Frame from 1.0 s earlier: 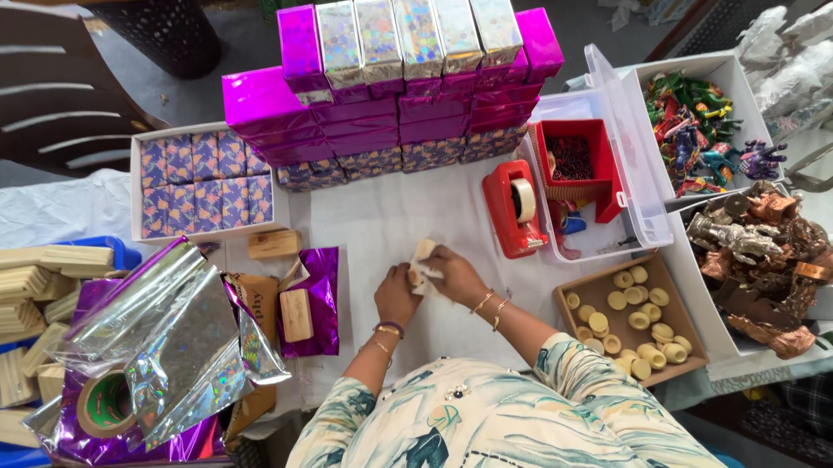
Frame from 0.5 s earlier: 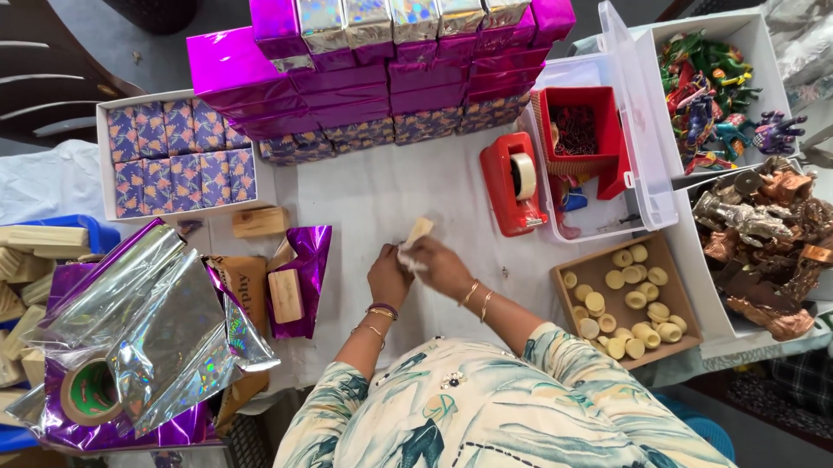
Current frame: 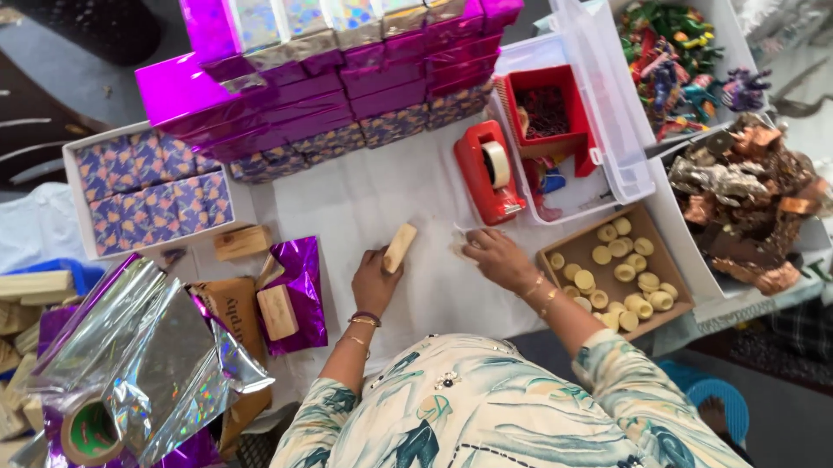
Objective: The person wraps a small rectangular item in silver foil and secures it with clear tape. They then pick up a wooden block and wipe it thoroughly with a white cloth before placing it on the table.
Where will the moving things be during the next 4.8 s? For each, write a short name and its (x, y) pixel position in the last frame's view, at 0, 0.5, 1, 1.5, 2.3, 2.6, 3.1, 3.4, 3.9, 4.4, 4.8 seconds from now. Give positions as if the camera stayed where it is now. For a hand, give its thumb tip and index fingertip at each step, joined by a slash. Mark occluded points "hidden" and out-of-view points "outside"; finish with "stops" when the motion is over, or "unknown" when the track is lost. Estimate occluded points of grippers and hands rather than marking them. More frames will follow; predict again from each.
white cloth: (462, 244) (544, 232) (563, 234) stops
left hand: (401, 264)/(388, 246) (398, 263)/(386, 244) (408, 262)/(392, 239) (409, 262)/(405, 246) (366, 234)/(386, 221) (379, 236)/(413, 242) (392, 275)/(381, 253) (384, 272)/(376, 252) (375, 262)/(364, 252) (379, 266)/(363, 254) (434, 274)/(441, 264)
right hand: (480, 261)/(462, 250) (546, 228)/(556, 223) (462, 269)/(463, 248) (432, 241)/(428, 213) (421, 282)/(422, 276) (440, 236)/(418, 217) (424, 263)/(416, 233) (472, 243)/(474, 222) (573, 279)/(585, 257) (590, 291)/(597, 279) (448, 275)/(447, 267)

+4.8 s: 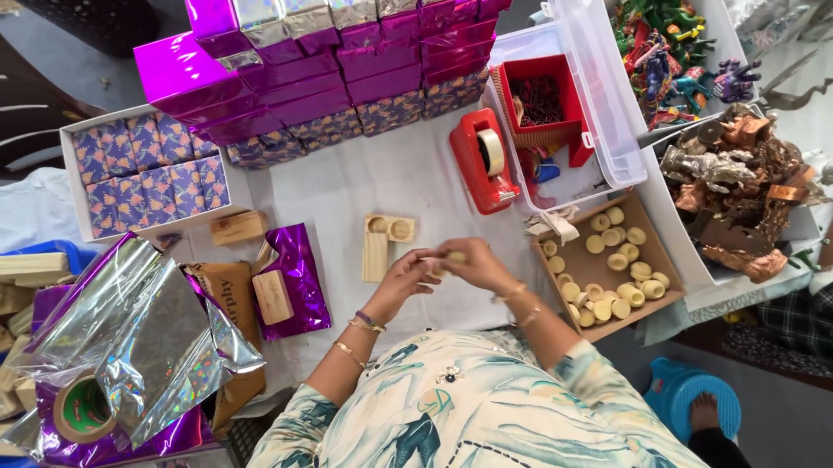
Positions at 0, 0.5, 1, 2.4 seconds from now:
small round wooden cup: (456, 259) (416, 234) hidden (399, 235)
small round wooden cup: (435, 270) (374, 228) hidden (377, 234)
left hand: (425, 262)/(432, 253) (371, 223)/(371, 218) (385, 236)/(381, 214) (381, 236)/(352, 182)
right hand: (438, 264)/(438, 256) (408, 241)/(411, 227) (416, 246)/(392, 234) (408, 253)/(407, 207)

